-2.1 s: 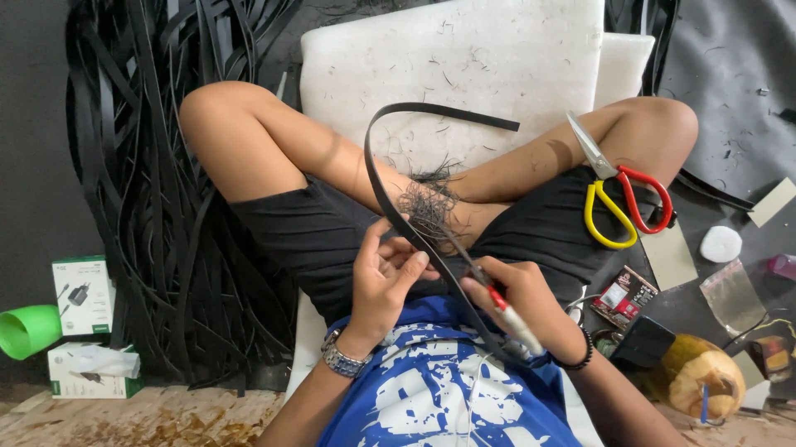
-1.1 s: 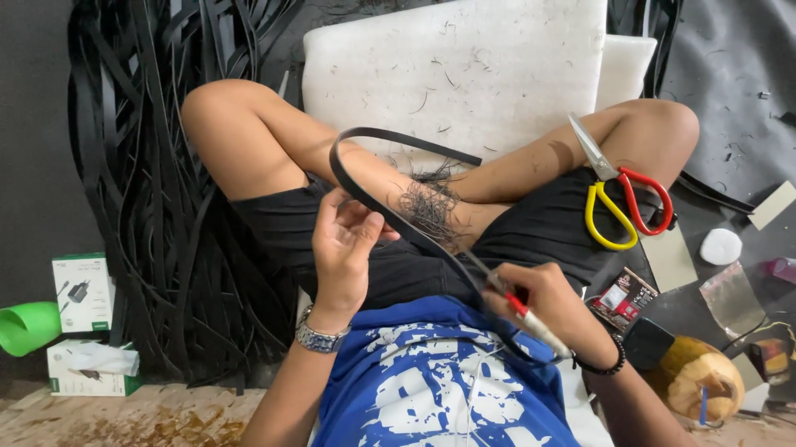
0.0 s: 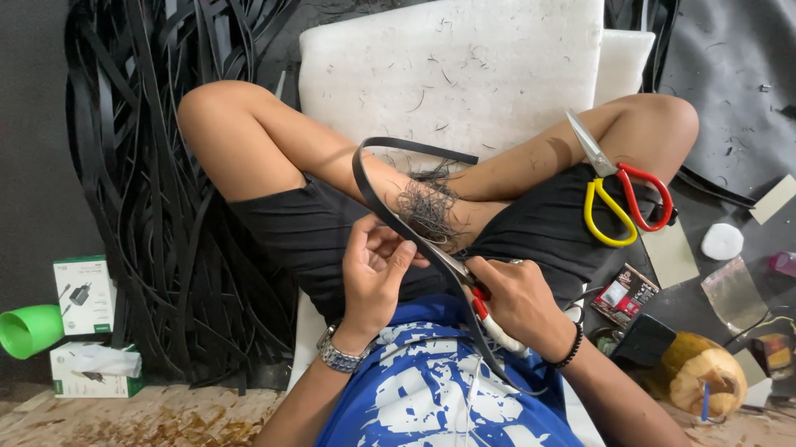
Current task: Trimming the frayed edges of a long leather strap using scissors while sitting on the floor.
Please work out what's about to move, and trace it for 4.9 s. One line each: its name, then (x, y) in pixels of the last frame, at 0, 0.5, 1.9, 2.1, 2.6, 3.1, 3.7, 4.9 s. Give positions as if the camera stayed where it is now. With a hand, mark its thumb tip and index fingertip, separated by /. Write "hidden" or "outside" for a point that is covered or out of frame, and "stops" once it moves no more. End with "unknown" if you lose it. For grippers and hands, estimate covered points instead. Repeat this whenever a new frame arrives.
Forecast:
long black leather strap: (420, 245) (427, 248) (436, 255) (434, 252) (432, 257) (435, 258) (438, 258) (435, 268)
scissors with red and white wrapped handles: (476, 296) (475, 293) (513, 298) (489, 303) (472, 295) (472, 293) (473, 291) (471, 299)
left hand: (409, 242)/(394, 216) (427, 255)/(412, 221) (392, 221)/(378, 197) (405, 232)/(388, 205) (413, 242)/(396, 214) (422, 250)/(403, 218) (430, 256)/(415, 224) (397, 233)/(382, 209)
right hand: (465, 287)/(475, 282) (463, 285)/(473, 282) (491, 293)/(496, 289) (470, 297)/(481, 288) (459, 287)/(472, 288) (460, 283)/(474, 284) (458, 282)/(474, 281) (456, 289)/(462, 295)

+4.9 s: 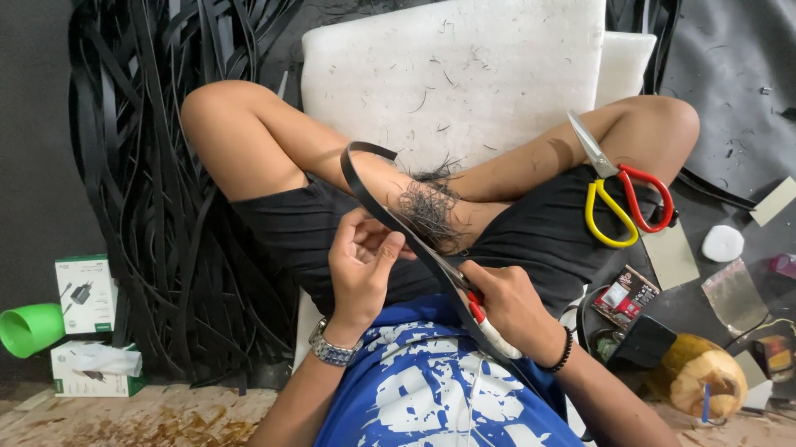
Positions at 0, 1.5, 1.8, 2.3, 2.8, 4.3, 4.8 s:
scissors with red and white wrapped handles: (471, 299) (470, 298) (476, 299) (472, 293) (491, 291) (470, 293) (469, 293)
left hand: (398, 233)/(383, 209) (411, 245)/(397, 218) (413, 245)/(397, 217) (421, 252)/(406, 220) (399, 229)/(382, 195) (427, 254)/(408, 215) (428, 258)/(409, 218)

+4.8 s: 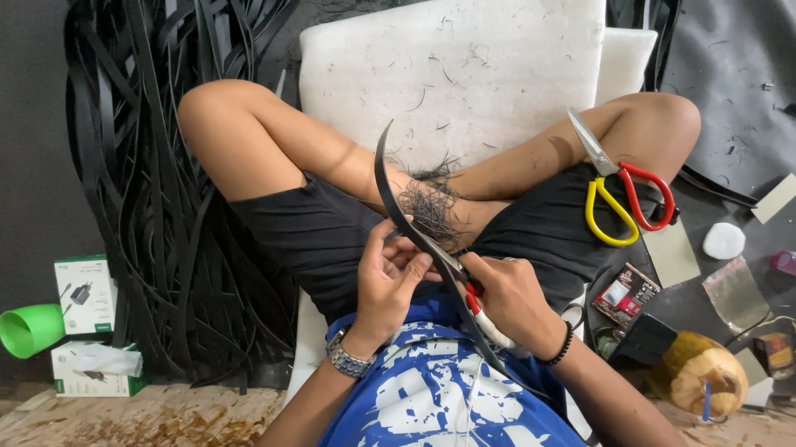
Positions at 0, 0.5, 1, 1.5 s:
left hand: (428, 257)/(408, 216) (419, 252)/(409, 210) (401, 234)/(380, 205) (401, 239)/(382, 208)

